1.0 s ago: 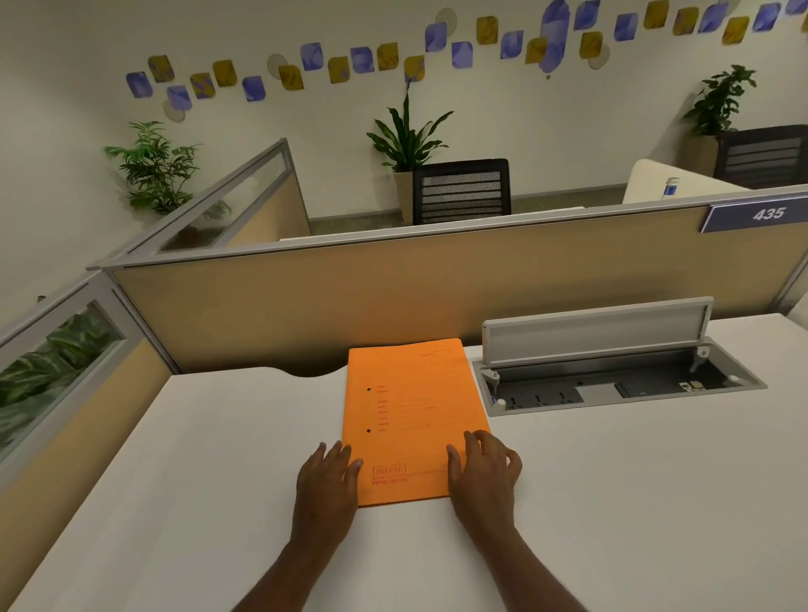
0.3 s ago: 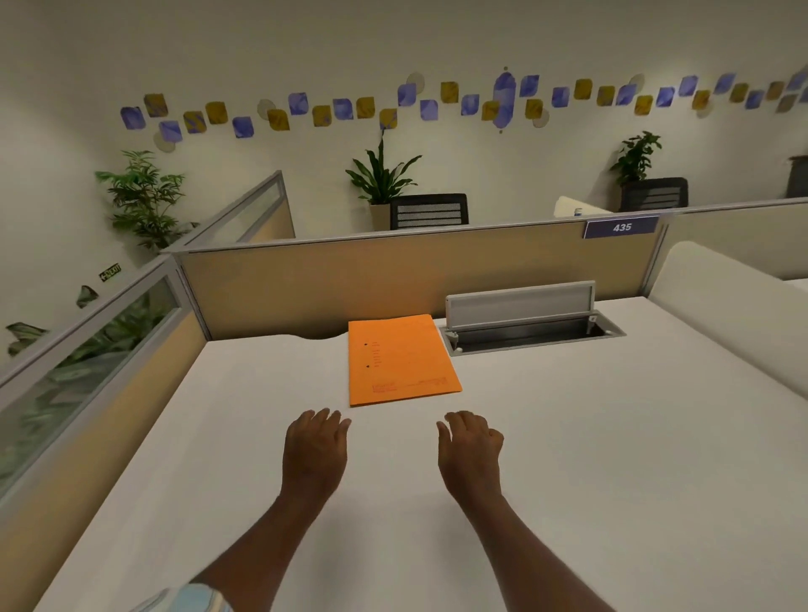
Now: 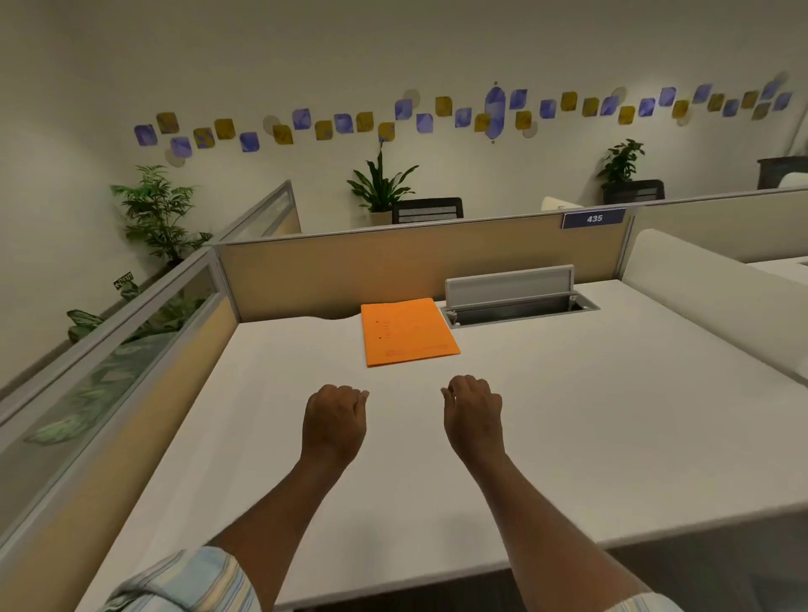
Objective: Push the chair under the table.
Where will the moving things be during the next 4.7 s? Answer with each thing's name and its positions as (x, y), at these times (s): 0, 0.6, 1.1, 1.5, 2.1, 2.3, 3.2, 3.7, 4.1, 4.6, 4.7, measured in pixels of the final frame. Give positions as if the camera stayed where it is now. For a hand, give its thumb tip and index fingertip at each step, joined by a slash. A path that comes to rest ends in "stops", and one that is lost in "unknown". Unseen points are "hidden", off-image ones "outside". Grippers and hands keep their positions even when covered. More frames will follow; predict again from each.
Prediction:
left hand: (360, 397)/(354, 417) (379, 489)/(371, 512) (439, 591)/outside outside outside outside unknown
right hand: (449, 394)/(452, 402) (480, 490)/(485, 495) outside outside outside outside unknown

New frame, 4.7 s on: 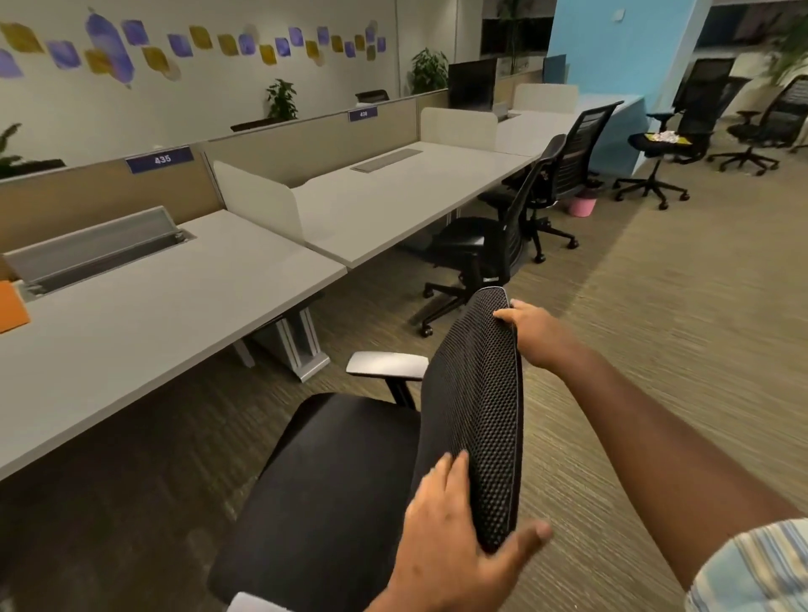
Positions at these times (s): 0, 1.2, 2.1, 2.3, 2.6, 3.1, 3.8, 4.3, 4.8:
black mesh-back office chair: (423, 467) outside outside outside outside outside (21, 542) outside outside
left hand: (553, 531)/(462, 442) outside/(329, 599) outside outside outside/(89, 594) outside outside outside outside
right hand: (516, 331)/(493, 310) (464, 466)/(432, 432) (351, 493)/(328, 463) (318, 489)/(297, 460) (256, 479)/(238, 459) (152, 464)/(136, 449) (77, 440)/(61, 434) (58, 425)/(40, 422) (43, 414)/(25, 408)

